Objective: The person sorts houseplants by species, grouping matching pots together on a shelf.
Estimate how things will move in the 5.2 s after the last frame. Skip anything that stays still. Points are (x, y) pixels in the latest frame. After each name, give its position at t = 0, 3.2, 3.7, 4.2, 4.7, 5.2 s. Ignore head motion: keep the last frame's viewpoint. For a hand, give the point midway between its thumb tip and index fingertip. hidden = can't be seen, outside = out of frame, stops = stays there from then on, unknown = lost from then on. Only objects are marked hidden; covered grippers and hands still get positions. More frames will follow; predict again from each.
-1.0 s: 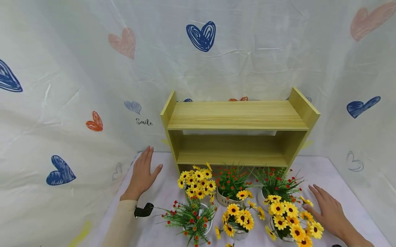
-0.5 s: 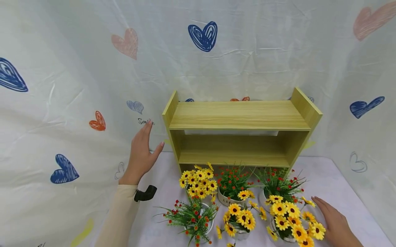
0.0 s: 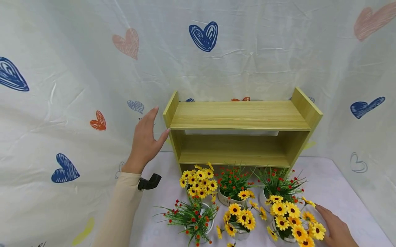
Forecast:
yellow daisies in ribbed white pot: (290, 224) hidden hidden (286, 229) (288, 225) (284, 204)

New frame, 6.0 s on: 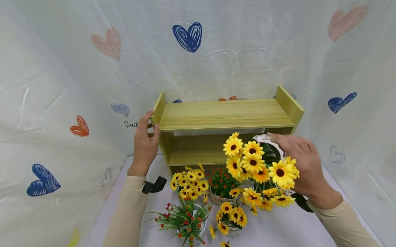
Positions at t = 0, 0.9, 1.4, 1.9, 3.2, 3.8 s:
yellow daisies in ribbed white pot: (261, 163) (262, 106) (262, 96) (265, 92) stops
right hand: (271, 153) (266, 108) (263, 103) (266, 104) (279, 111) (303, 165)

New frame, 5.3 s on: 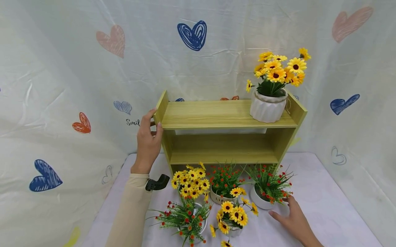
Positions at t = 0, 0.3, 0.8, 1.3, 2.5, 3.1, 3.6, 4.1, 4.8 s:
red-flowered grass in round white pot: (268, 187) (268, 187) (268, 187) (268, 186) (277, 190) (271, 171) (263, 149) (258, 143) (257, 142)
right hand: (276, 204) (273, 203) (269, 198) (265, 194) (273, 200) (266, 179) (258, 156) (256, 157) (261, 151)

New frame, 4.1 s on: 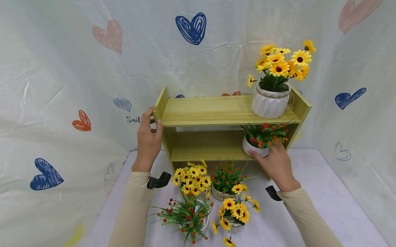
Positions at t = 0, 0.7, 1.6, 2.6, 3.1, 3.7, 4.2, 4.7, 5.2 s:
yellow daisies in ribbed white pot: (234, 214) (234, 214) (234, 214) (234, 214) (234, 214) (235, 216) (245, 221) (254, 214) (262, 189)
right hand: (258, 154) (263, 147) (262, 203) (240, 223) (237, 220) (237, 220) (246, 225) (258, 215) (271, 192)

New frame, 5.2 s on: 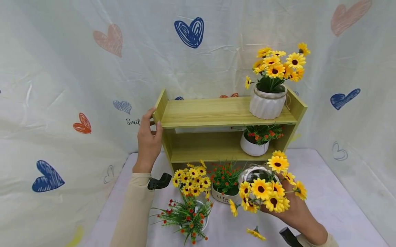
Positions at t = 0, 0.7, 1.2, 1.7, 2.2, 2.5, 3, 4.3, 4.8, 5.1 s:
yellow daisies in ribbed white pot: (260, 188) (250, 142) (239, 115) (227, 99) (222, 93) (223, 91) (226, 91) stops
right hand: (270, 191) (256, 144) (243, 120) (229, 105) (225, 98) (225, 97) (227, 97) (247, 191) (236, 197) (234, 197)

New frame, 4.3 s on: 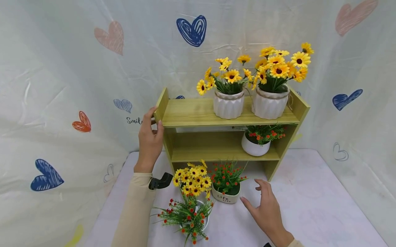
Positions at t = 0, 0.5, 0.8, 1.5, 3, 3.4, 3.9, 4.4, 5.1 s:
red-flowered grass in cream "Life" pot: (226, 184) (226, 184) (226, 184) (227, 184) (239, 170) (232, 153) (228, 146) (225, 143) (223, 141)
right hand: (247, 191) (237, 197) (234, 197) (232, 193) (242, 179) (234, 165) (228, 156) (225, 150) (225, 148)

